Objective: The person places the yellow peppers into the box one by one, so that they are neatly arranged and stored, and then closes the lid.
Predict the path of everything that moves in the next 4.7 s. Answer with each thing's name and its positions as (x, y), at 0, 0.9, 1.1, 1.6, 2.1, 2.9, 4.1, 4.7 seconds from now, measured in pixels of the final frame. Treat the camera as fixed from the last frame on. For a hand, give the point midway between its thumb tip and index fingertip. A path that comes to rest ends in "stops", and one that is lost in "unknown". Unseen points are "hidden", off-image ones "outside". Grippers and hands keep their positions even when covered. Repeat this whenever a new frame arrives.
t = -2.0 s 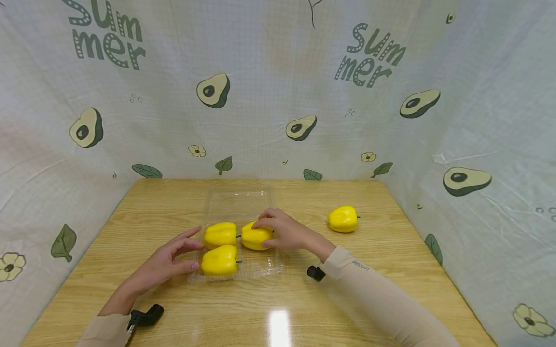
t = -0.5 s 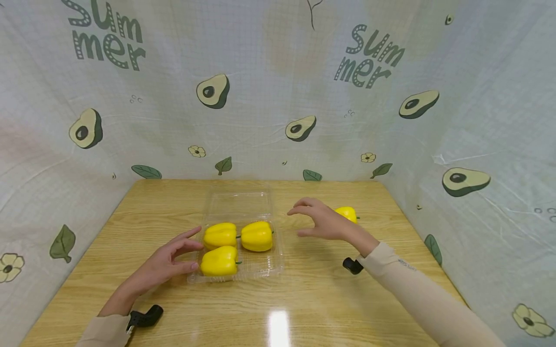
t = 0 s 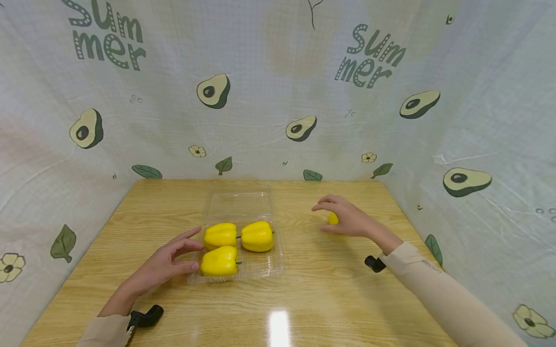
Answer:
yellow bell pepper: (335, 220) (335, 220) (343, 220) (343, 221) (343, 221) (342, 221) (319, 219) (301, 224)
right hand: (320, 222) (340, 221) (343, 221) (345, 223) (347, 225) (346, 226) (322, 225) (303, 231)

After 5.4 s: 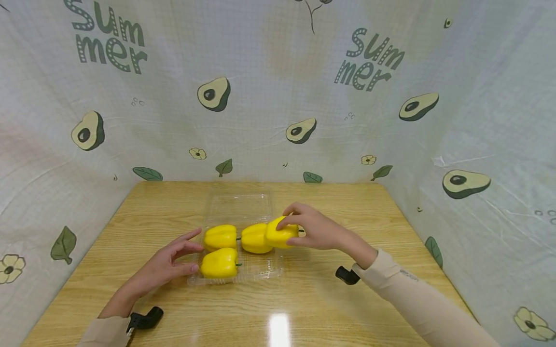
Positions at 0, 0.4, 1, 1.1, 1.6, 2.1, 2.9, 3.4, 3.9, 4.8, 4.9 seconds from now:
yellow bell pepper: (282, 232) (273, 237) (262, 250) (261, 252) (258, 258) (257, 259) stops
right hand: (284, 240) (274, 245) (262, 258) (261, 260) (256, 265) (254, 267) (251, 271) (255, 271) stops

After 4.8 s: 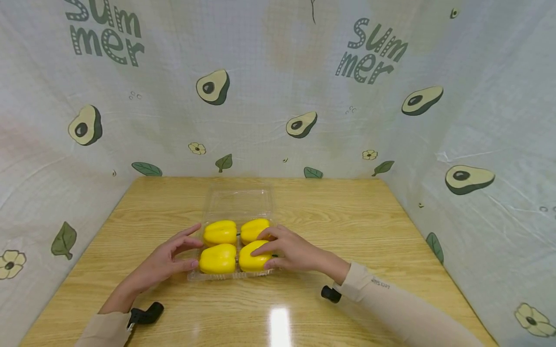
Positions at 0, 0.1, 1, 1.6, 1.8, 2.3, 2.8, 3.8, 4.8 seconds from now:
left hand: (197, 257) (198, 257) (199, 256) (195, 253) (191, 242) (190, 215) (195, 207) (203, 200) (197, 190)
right hand: (258, 265) (259, 266) (260, 264) (262, 251) (269, 235) (276, 210) (276, 197) (275, 195) (278, 187)

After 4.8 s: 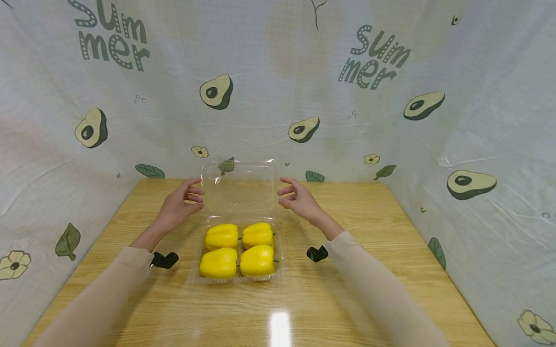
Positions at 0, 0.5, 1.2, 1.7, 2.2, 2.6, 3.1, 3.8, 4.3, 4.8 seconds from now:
clear plastic box with hinged lid: (239, 231) (239, 233) (240, 243) (240, 250) stops
left hand: (200, 193) (199, 199) (192, 219) (186, 234) (186, 243) (187, 254) (191, 265) (194, 266) stops
right hand: (280, 190) (283, 196) (287, 215) (290, 229) (290, 241) (289, 248) (286, 259) (285, 266) stops

